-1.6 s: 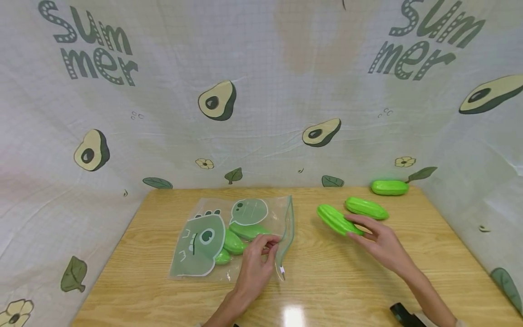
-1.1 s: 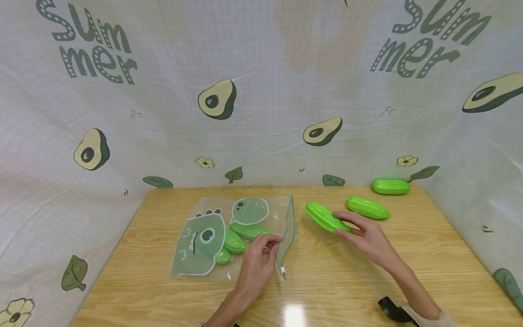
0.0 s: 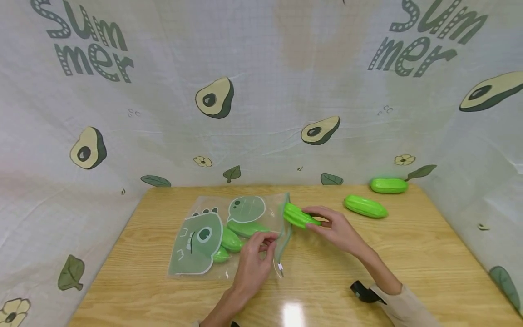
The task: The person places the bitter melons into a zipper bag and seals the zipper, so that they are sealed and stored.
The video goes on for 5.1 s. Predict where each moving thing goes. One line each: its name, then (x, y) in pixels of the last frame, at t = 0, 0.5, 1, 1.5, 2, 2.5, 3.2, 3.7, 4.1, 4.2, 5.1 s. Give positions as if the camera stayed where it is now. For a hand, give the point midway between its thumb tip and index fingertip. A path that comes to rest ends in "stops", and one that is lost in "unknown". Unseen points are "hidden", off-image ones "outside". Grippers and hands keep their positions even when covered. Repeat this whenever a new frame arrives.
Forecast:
green bitter melon: (301, 217) (289, 217) (283, 216) (277, 218) (272, 221) (266, 223) (261, 223) (256, 225) (253, 226) stops
right hand: (308, 221) (297, 220) (292, 219) (287, 221) (283, 224) (280, 225) (277, 225) (274, 224) (271, 225) (271, 225) (272, 229)

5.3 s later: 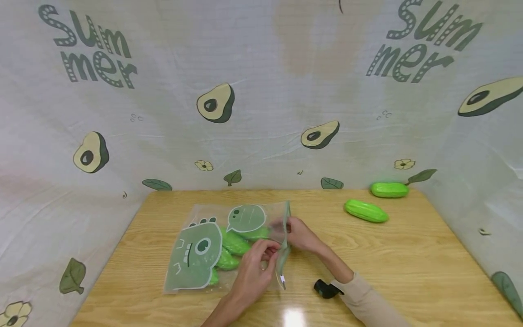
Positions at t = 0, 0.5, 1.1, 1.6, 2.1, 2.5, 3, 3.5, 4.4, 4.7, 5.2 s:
right hand: (275, 233) (281, 232) (290, 233) (301, 230) (312, 227) (322, 224) (334, 220) (349, 215) (368, 211) (373, 210) (379, 209)

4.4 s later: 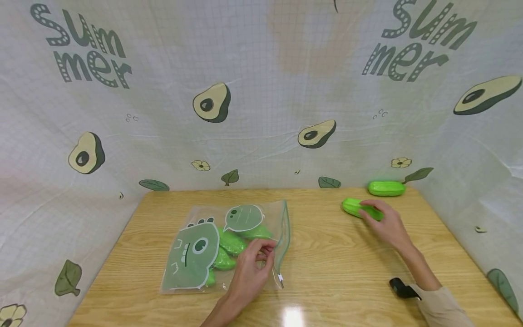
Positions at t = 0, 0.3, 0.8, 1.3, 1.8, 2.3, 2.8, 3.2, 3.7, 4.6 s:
right hand: (365, 210) (369, 209) (376, 208) (375, 212) (376, 214) (376, 212) (382, 211) (381, 210) (382, 209) (376, 205)

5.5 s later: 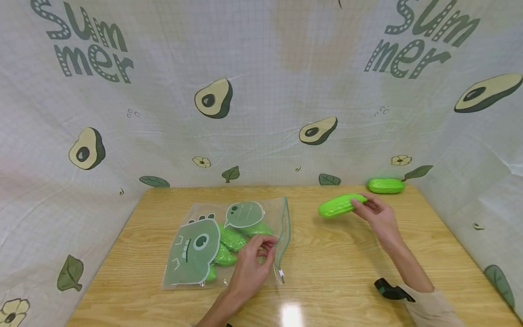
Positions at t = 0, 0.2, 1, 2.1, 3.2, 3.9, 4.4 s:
green bitter melon: (342, 205) (337, 206) (320, 208) (303, 210) (288, 216) (281, 218) (278, 220)
right hand: (359, 202) (355, 203) (336, 203) (315, 204) (300, 210) (293, 213) (291, 217)

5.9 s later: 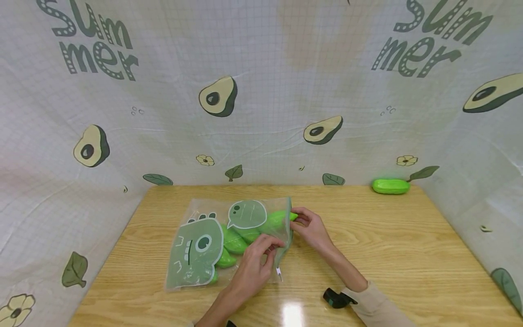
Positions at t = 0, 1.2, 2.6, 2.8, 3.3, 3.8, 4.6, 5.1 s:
green bitter melon: (275, 221) (267, 219) (267, 217) (265, 218) (262, 218) stops
right hand: (291, 220) (283, 218) (286, 220) (285, 221) (281, 222) (279, 220) (275, 218) (276, 216)

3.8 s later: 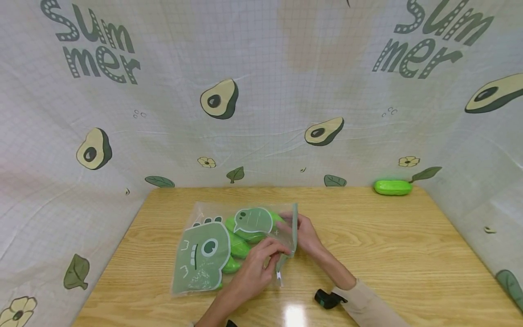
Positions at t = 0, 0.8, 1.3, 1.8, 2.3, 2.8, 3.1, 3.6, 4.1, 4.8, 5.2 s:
clear zipper bag with green dinosaur print: (235, 247) (234, 250) (236, 248) (240, 230) stops
green bitter melon: (261, 220) (258, 218) (260, 218) (269, 209) (268, 209) (266, 211) (267, 213) (262, 224) (259, 230) (252, 240) (252, 242)
left hand: (287, 259) (287, 259) (287, 259) (280, 251) stops
right hand: (280, 221) (276, 220) (277, 217) (287, 210) (287, 214) (287, 215) (289, 217) (284, 223) (281, 226) (278, 235) (281, 233)

